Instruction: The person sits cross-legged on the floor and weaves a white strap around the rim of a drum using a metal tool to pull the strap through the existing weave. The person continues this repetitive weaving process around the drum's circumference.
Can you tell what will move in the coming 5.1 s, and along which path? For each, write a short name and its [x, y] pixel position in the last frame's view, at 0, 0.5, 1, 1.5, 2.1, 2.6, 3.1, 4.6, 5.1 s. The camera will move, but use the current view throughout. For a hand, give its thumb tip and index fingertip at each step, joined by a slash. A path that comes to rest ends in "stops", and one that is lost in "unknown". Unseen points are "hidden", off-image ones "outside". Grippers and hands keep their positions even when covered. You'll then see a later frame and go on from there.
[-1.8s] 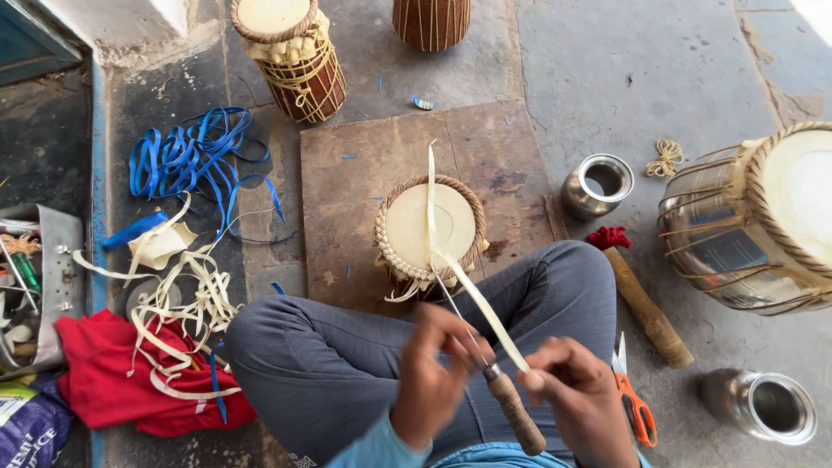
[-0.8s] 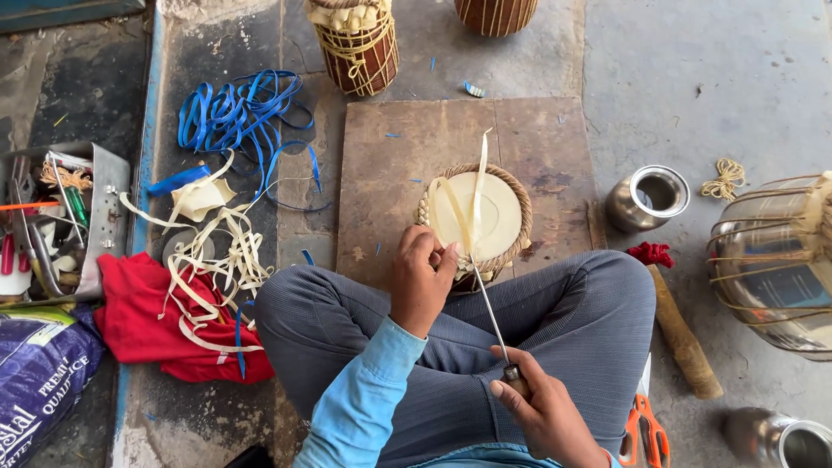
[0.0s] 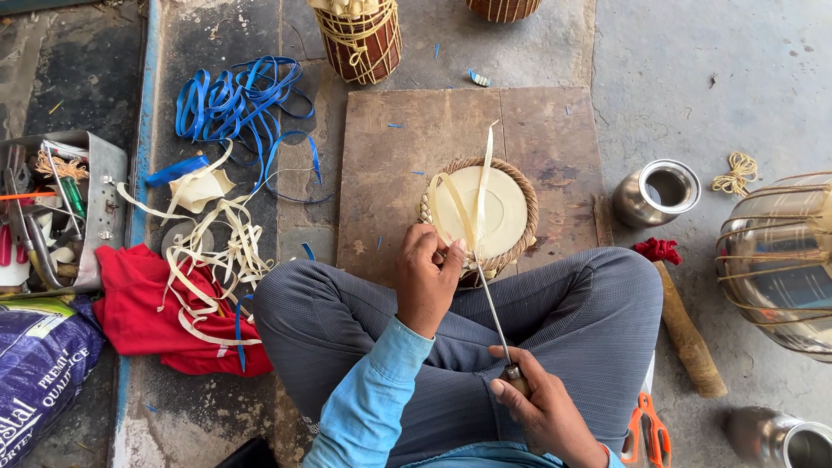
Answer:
small maroon drum with braided rim: [480, 217] [481, 217] [479, 217] [482, 215] [474, 213] [497, 224] [502, 219] [504, 247] [499, 236]
metal awl with wooden handle: [510, 361] [519, 379] [493, 378] [464, 348] stops
white weaving strap: [455, 211] [470, 222] [483, 213] [480, 228] [481, 275] [479, 268] [485, 261] [515, 352] [513, 350]
left hand: [462, 242]/[446, 253] [487, 263]/[467, 256] [475, 258]/[465, 249] [467, 266]/[466, 252] [462, 267]/[457, 246] [496, 204]/[483, 189] [513, 196]/[499, 160] [518, 213]/[519, 198] [512, 199]/[515, 181]
right hand: [493, 382]/[491, 352] [520, 381]/[501, 351] [516, 391]/[492, 375] [494, 283]/[493, 266] [533, 324]/[525, 324] [487, 283]/[480, 287] [482, 279]/[478, 284] [496, 312]/[487, 323] [496, 307]/[487, 317]

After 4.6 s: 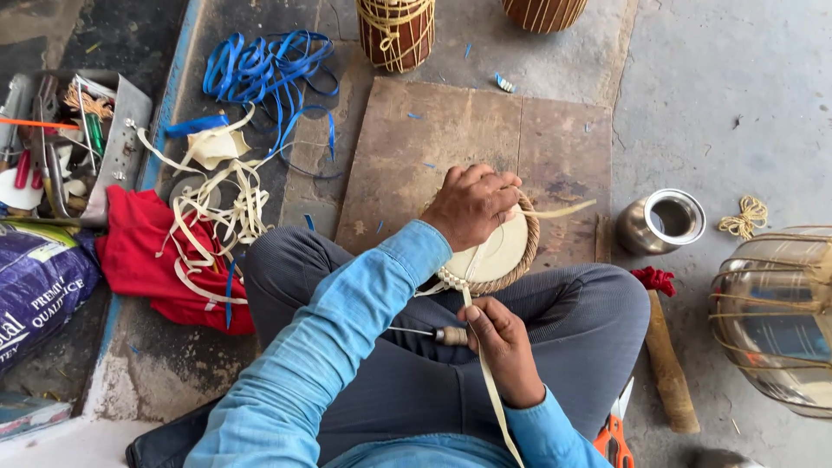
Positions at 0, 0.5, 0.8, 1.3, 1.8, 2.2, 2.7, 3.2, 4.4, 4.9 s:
small maroon drum with braided rim: [489, 247] [488, 236] [485, 222] [487, 223] [498, 219] [493, 220] [495, 221] [496, 223] [498, 209] [503, 213]
metal awl with wooden handle: [438, 335] [438, 335] [435, 338] [509, 335] [613, 238] [588, 222] [566, 219] [532, 201] [650, 403] [565, 408]
white weaving strap: [481, 351] [480, 349] [488, 326] stops
left hand: [509, 216]/[513, 202] [506, 202]/[512, 184] [505, 179]/[507, 168] [505, 178]/[507, 169] [511, 180]/[513, 168] [507, 175]/[514, 164] [511, 177]/[517, 167] [510, 179]/[517, 170] [507, 163]/[519, 154] [516, 171]/[520, 155]
right hand: [470, 309]/[461, 319] [472, 304]/[461, 313] [475, 340]/[467, 325] [545, 359]/[547, 322] [773, 247]/[699, 229] [743, 228]/[659, 221] [702, 216]/[641, 221] [589, 208]/[590, 211] [688, 461]/[658, 396] [570, 447]/[577, 410]

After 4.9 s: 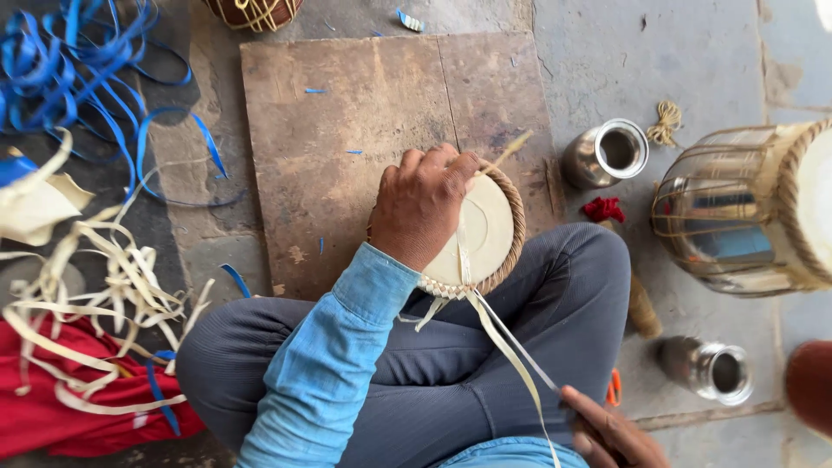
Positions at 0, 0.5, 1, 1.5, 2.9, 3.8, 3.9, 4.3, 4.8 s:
small maroon drum with braided rim: [468, 237] [465, 225] [469, 230] [478, 233] [433, 215] [417, 220] [430, 225] [437, 233] [434, 232]
metal awl with wooden handle: [562, 393] [545, 383] [516, 379] [547, 410] [481, 363] [523, 393] [455, 407] stops
white weaving strap: [510, 354] [510, 354] [468, 264] [483, 309] [434, 249] [422, 295] [425, 300] [423, 301] [444, 297]
left hand: [469, 182]/[470, 161] [462, 175]/[459, 154] [465, 184]/[465, 168] [517, 312]/[519, 309] [436, 245]/[423, 255] [423, 268]/[423, 259] [430, 278]/[431, 269] [432, 281]/[433, 273] [440, 284]/[427, 282]
right hand: [579, 433]/[575, 393] [566, 417]/[550, 376] [538, 383]/[503, 364] [537, 370]/[517, 367] [473, 363]/[453, 329] [509, 406]/[485, 395] [462, 404]/[438, 396] [489, 384]/[466, 356] [516, 351]/[516, 368]

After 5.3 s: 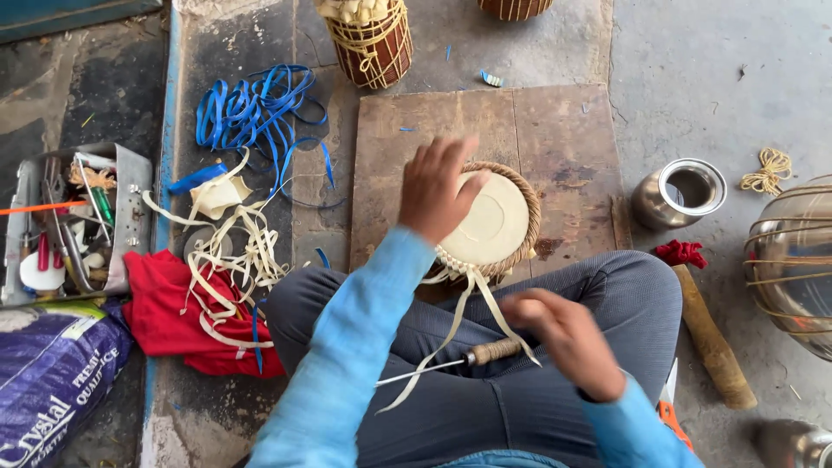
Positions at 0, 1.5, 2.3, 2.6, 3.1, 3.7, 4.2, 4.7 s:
small maroon drum with braided rim: [484, 227] [485, 235] [471, 226] [459, 215] [441, 211] [454, 190] stops
metal awl with wooden handle: [468, 360] [468, 360] [468, 360] [468, 360] [478, 360] [534, 244] stops
white weaving strap: [491, 304] [478, 305] [511, 335] [440, 127] [406, 112] [435, 99] stops
left hand: [482, 183]/[470, 157] [488, 181]/[468, 179] [472, 289]/[480, 268] [463, 218]/[450, 222] [443, 160]/[434, 165] [479, 163]/[463, 143] [480, 162]/[460, 136] [493, 175]/[463, 148]
right hand: [522, 310]/[512, 316] [481, 298]/[465, 309] [503, 306]/[487, 332] [554, 220]/[536, 202] [483, 362]/[477, 354] [550, 278]/[561, 246] [553, 287]/[560, 245] [553, 284]/[562, 235]

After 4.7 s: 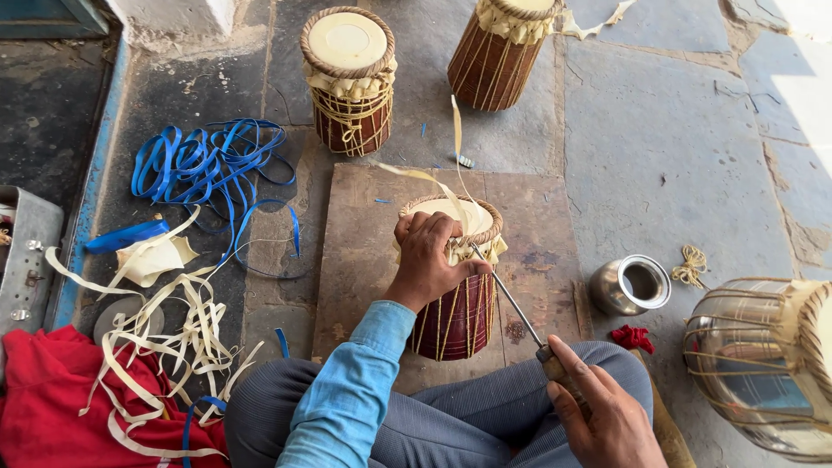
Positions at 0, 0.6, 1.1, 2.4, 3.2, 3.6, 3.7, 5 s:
small maroon drum with braided rim: [450, 278] [449, 278] [444, 275] [475, 299] [487, 300] [492, 303] [491, 302] [486, 299]
metal awl with wooden handle: [542, 350] [550, 336] [500, 343] [522, 410] [522, 410] [522, 410] [523, 406] [513, 397]
white weaving strap: [452, 198] [452, 198] [452, 198] [533, 370] [512, 311] [502, 308] stops
left hand: [490, 271]/[456, 238] [489, 266]/[450, 243] [484, 259]/[446, 241] [497, 326]/[498, 320] [518, 346]/[506, 333] [510, 334]/[504, 329] stops
right hand: [551, 388]/[555, 336] [570, 357]/[558, 326] [516, 361]/[498, 334] [554, 402]/[534, 399] [526, 347]/[528, 336] [519, 382]/[522, 366] [514, 392]/[517, 375] [490, 411]/[495, 388]

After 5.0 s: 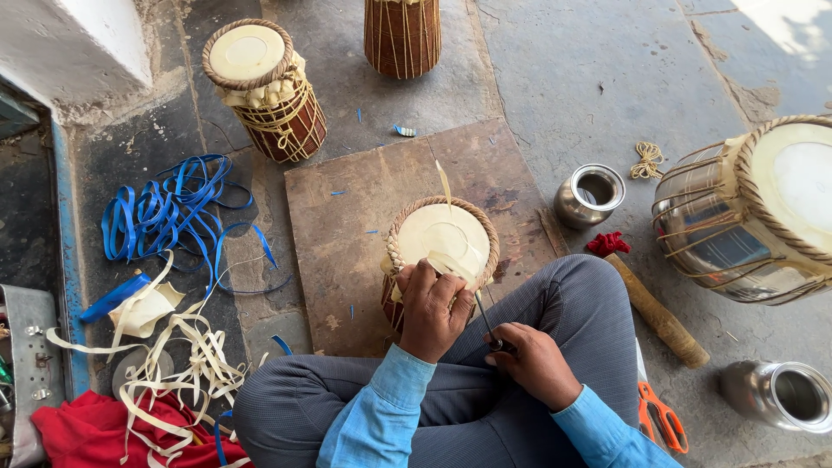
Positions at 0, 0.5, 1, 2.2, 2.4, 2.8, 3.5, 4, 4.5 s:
small maroon drum with braided rim: [439, 260] [428, 248] [432, 261] [434, 259] [426, 258] [427, 258] [419, 272] [432, 262] [432, 262]
metal awl with wooden handle: [494, 341] [476, 303] [437, 438] [463, 409] [463, 409] [463, 409] [486, 416] [603, 357] [597, 373]
white weaving strap: [449, 264] [410, 176] [457, 254] [480, 287] [476, 293] [468, 300] [475, 314] stops
left hand: [473, 287]/[461, 285] [430, 207]/[419, 199] [450, 272]/[452, 257] [457, 302]/[453, 278] [455, 297]/[445, 278] [453, 289]/[447, 271] [435, 273]/[417, 283] [460, 300]/[448, 300] [462, 311]/[454, 296]
right hand: [484, 361]/[484, 339] [474, 338]/[473, 337] [463, 420]/[445, 410] [477, 315]/[483, 297] [496, 313]/[495, 308] [476, 320]/[478, 320] [501, 419]/[487, 400] [624, 393]/[603, 340] [632, 416]/[598, 372]

